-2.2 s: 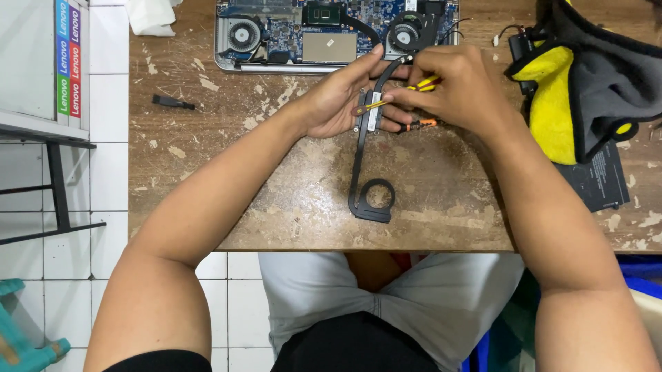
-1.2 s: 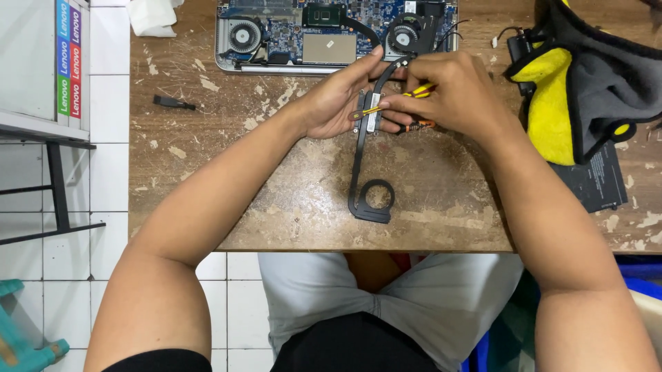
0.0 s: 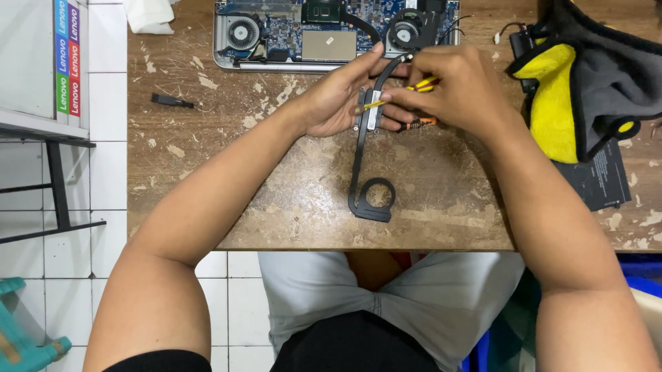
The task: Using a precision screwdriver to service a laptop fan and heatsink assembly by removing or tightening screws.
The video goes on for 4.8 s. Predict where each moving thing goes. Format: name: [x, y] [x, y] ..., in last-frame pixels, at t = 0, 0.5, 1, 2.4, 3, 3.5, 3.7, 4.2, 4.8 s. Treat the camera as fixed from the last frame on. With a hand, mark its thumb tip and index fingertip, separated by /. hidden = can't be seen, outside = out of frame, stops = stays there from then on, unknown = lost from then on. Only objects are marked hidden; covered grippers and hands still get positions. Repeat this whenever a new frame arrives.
small yellow-handled brush: [398, 94] [402, 81] [401, 91] [401, 92] [398, 100] [399, 89] [400, 90] [399, 92] [401, 84]
right hand: [386, 96]/[423, 90] [391, 77]/[429, 81] [387, 94]/[426, 88] [386, 92]/[426, 81] [383, 98]/[419, 87] [386, 87]/[427, 81] [387, 87]/[427, 81] [387, 90]/[424, 84] [389, 83]/[426, 80]

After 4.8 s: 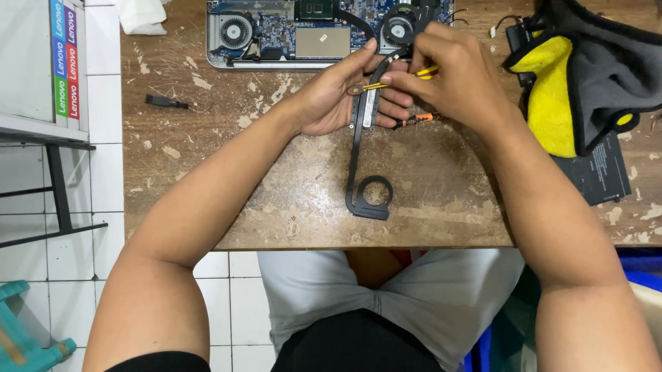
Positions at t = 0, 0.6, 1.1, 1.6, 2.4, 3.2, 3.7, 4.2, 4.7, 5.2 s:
small yellow-handled brush: [396, 81] [394, 89] [397, 87] [395, 101] [394, 102] [404, 97] [413, 99] [407, 107] [408, 105] [407, 111]
left hand: [374, 43]/[416, 70] [375, 44]/[412, 73] [374, 46]/[410, 73] [375, 45]/[412, 74] [372, 46]/[403, 67] [374, 45]/[412, 71] stops
right hand: [384, 80]/[422, 76] [383, 89]/[418, 84] [385, 88]/[421, 82] [383, 99]/[416, 90] [383, 104]/[416, 91] [393, 97]/[430, 87] [403, 100]/[441, 88] [399, 105]/[434, 93] [396, 104]/[432, 92] [396, 112]/[430, 95]

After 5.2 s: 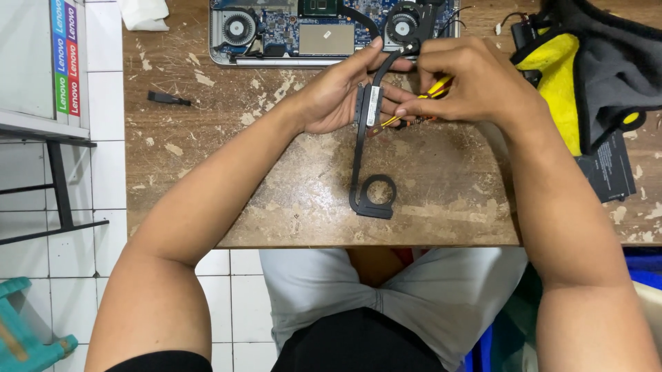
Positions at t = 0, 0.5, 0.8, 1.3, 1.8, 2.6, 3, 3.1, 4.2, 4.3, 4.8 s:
small yellow-handled brush: [412, 109] [396, 90] [394, 104] [401, 84] [400, 92] [402, 80] [412, 80] [411, 83] [411, 82] [407, 84] [413, 77]
right hand: [400, 110]/[435, 93] [378, 96]/[413, 77] [377, 107]/[412, 90] [385, 86]/[429, 76] [384, 92]/[425, 83] [390, 77]/[432, 72] [403, 74]/[441, 72] [403, 79]/[437, 77] [405, 76]/[433, 76] [401, 78]/[430, 77] [405, 71]/[436, 74]

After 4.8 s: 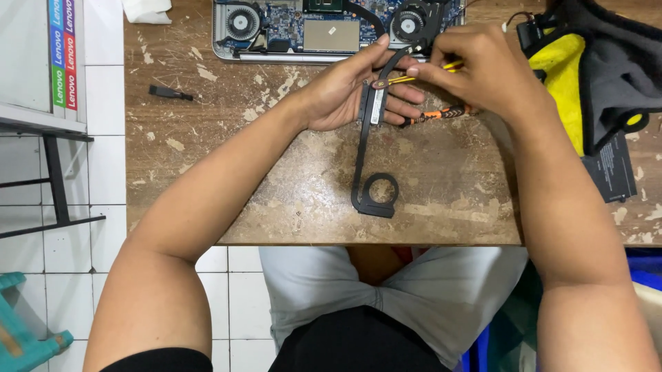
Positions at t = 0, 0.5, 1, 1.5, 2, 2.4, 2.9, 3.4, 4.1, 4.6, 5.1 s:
small yellow-handled brush: [418, 75] [415, 78] [416, 72] [413, 78] [404, 84] [406, 76] [410, 83] [415, 77] [410, 86] [414, 82] [413, 81]
right hand: [410, 70]/[442, 73] [407, 73]/[439, 77] [405, 68]/[442, 73] [404, 73]/[438, 76] [398, 81]/[427, 82] [402, 70]/[435, 75] [403, 77]/[435, 80] stops

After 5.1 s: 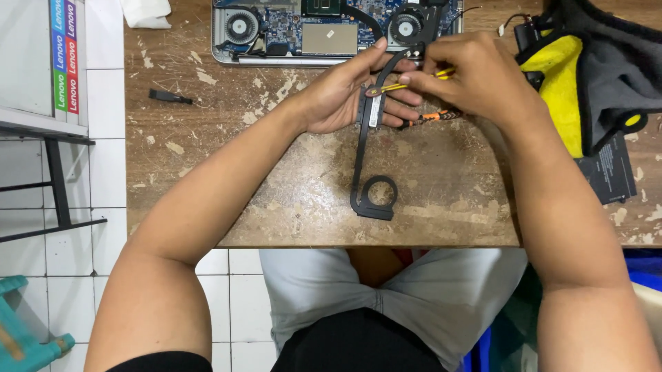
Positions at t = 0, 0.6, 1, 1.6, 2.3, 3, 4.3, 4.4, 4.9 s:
small yellow-handled brush: [412, 83] [416, 69] [414, 73] [398, 91] [401, 94] [409, 93] [400, 88] [399, 96] [406, 84]
right hand: [403, 78]/[436, 80] [405, 65]/[442, 69] [402, 68]/[442, 73] [393, 86]/[421, 81] [392, 91]/[425, 87] [398, 94]/[432, 87] [391, 87]/[422, 82] [389, 94]/[419, 87] [396, 85]/[431, 81]

